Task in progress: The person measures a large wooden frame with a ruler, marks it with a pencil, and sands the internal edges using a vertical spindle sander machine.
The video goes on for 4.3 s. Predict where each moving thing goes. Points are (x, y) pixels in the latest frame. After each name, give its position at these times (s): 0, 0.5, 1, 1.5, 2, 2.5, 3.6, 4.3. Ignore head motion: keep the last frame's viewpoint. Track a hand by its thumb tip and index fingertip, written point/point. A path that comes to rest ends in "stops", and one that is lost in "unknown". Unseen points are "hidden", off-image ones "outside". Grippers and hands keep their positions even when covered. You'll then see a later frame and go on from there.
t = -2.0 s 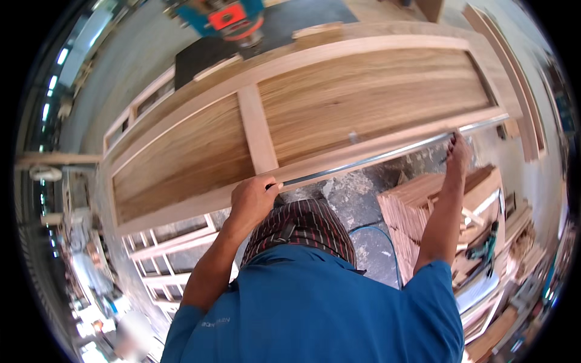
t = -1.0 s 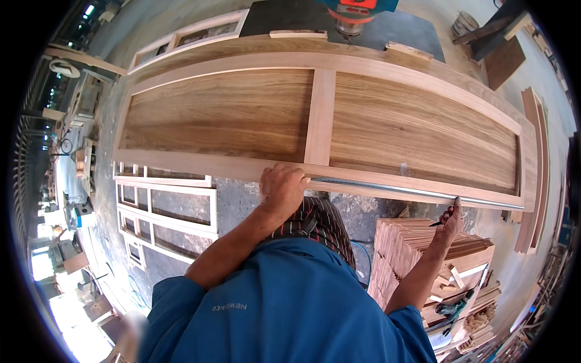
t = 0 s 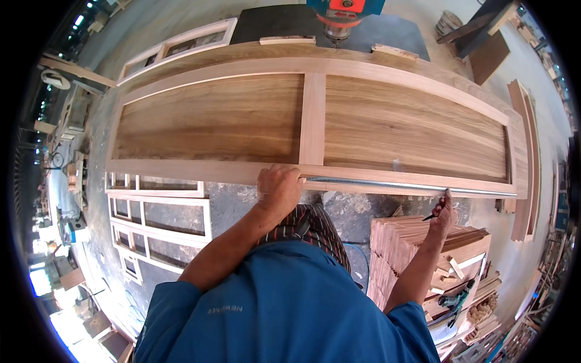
blue tape measure: (300, 179) (293, 176) (292, 180) (282, 176) (319, 221) (342, 194) (399, 140) (399, 140)
metal try square: (473, 260) (473, 260) (473, 260) (473, 260) (473, 260) (473, 260) (473, 260) (517, 268)
white marker pen with black tip: (433, 215) (390, 229) (377, 252) (400, 221) (469, 220) (382, 177) hidden (492, 262)
left hand: (302, 180)/(295, 179) (297, 179)/(290, 175) (294, 181)/(287, 180) (285, 176)/(277, 176) (322, 223)/(314, 223) (355, 182)/(351, 187) (335, 153)/(334, 138) (280, 173)/(275, 159)
right hand: (448, 190)/(446, 196) (407, 203)/(405, 210) (386, 229)/(385, 235) (406, 196)/(404, 201) (482, 209)/(479, 206) (375, 174)/(366, 183) (454, 256)/(456, 260) (505, 255)/(504, 257)

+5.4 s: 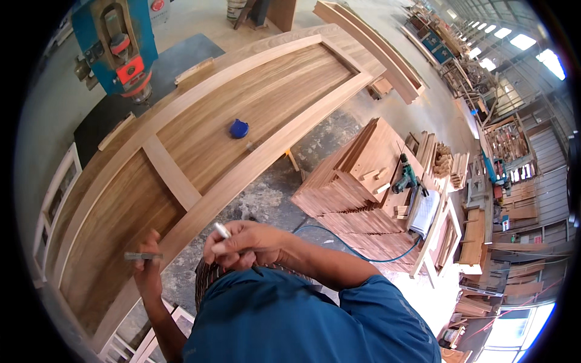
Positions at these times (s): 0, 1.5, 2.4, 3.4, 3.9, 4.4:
metal try square: (150, 257) (180, 204) (177, 196) (176, 195) (175, 197) (171, 198)
white marker pen with black tip: (222, 231) (221, 225) (225, 224) (225, 223) (237, 212) (231, 218)
left hand: (153, 260)/(154, 244) (204, 252)/(195, 237) stops
right hand: (217, 249)/(208, 258) (210, 227)/(211, 238) (213, 225)/(211, 235) (213, 224)/(215, 235) (236, 199)/(226, 209) (218, 211)/(219, 213)

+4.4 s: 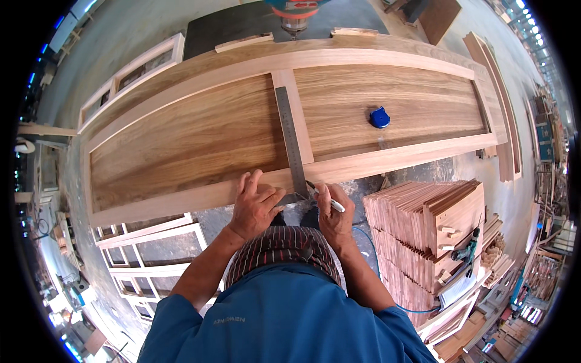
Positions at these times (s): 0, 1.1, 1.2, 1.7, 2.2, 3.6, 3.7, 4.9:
blue tape measure: (379, 118) (379, 118) (379, 118) (379, 118) (379, 118) (324, 119) (323, 120) (282, 107)
metal try square: (292, 150) (293, 150) (292, 150) (293, 150) (300, 158) (427, 110) stops
white marker pen with black tip: (329, 199) (326, 189) (329, 200) (335, 215) (326, 199) (331, 115) (329, 113) (334, 103)
left hand: (281, 209)/(283, 191) (283, 208)/(284, 191) (281, 209)/(284, 191) (281, 209)/(283, 192) (289, 222)/(290, 204) (318, 114)/(331, 116) (316, 115)/(329, 116) (286, 117)/(278, 112)
right hand: (323, 186)/(319, 186) (320, 178)/(317, 179) (320, 185)/(319, 185) (326, 201)/(322, 205) (310, 200)/(306, 204) (318, 133)/(326, 120) (315, 133)/(323, 119) (322, 112)/(323, 111)

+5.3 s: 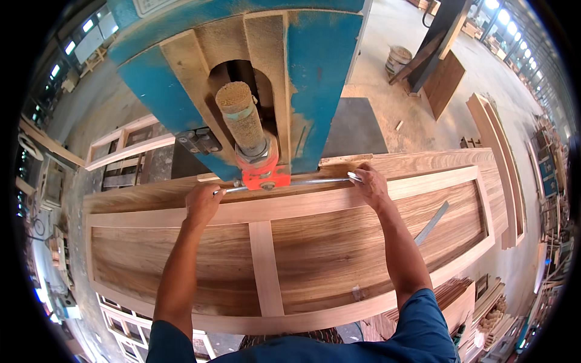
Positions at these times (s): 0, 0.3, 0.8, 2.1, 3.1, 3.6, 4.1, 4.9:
blue tape measure: (219, 192) (225, 192) (226, 192) (219, 197) (280, 350) (255, 354) outside (224, 329)
white marker pen with black tip: (354, 176) (351, 177) (351, 179) (374, 175) (319, 341) outside outside (343, 307)
left hand: (224, 193)/(218, 194) (228, 194)/(223, 194) (225, 195)/(220, 195) (224, 197)/(220, 202) (290, 341)/(284, 330) (276, 344)/(273, 320) (280, 355)/(281, 350) (230, 318)/(222, 317)
right hand: (352, 178)/(354, 176) (349, 179)/(352, 177) (352, 180)/(349, 177) (366, 179)/(364, 177) (328, 337)/(323, 337) outside outside (338, 307)/(340, 305)

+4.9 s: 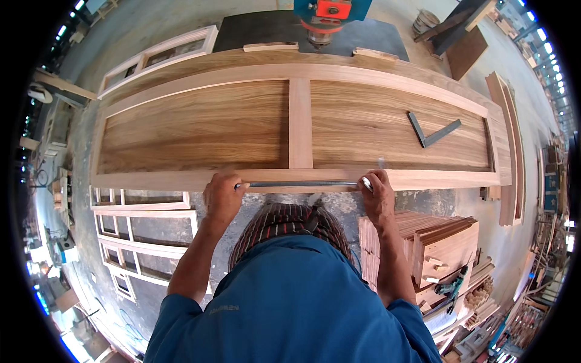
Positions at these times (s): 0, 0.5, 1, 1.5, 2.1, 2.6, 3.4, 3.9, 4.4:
white marker pen with black tip: (367, 183) (380, 183) (378, 186) (367, 188) (368, 188) (368, 188) (389, 195) (375, 185) (370, 191)
right hand: (362, 183)/(364, 181) (372, 184)/(376, 180) (372, 185)/(374, 181) (366, 187)/(364, 183) (365, 187)/(364, 183) (365, 187)/(364, 183) (382, 181)/(377, 174) (359, 177)/(353, 179) (354, 186)/(351, 184)

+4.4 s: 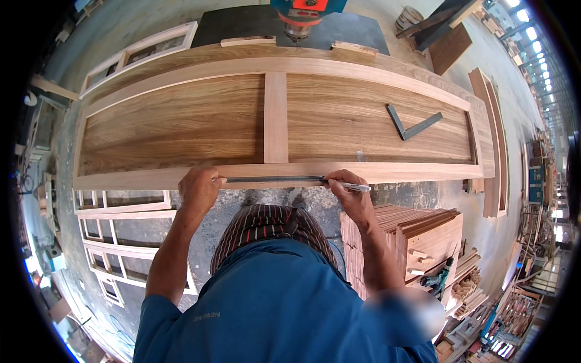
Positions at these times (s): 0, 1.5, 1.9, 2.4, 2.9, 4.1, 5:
blue tape measure: (219, 180) (219, 180) (218, 181) (219, 180) (219, 181) (234, 180) (236, 181)
white marker pen with black tip: (349, 185) (348, 190) (348, 190) (348, 190) (358, 187) (277, 185) (276, 186)
left hand: (223, 181)/(214, 180) (223, 183)/(216, 179) (223, 182)/(216, 179) (223, 182)/(216, 179) (223, 182)/(216, 177) (230, 179)/(226, 178) (232, 183)/(227, 177)
right hand: (332, 180)/(329, 178) (330, 186)/(329, 181) (330, 185)/(329, 182) (330, 185)/(329, 180) (338, 179)/(333, 180) (258, 184)/(257, 180) unknown

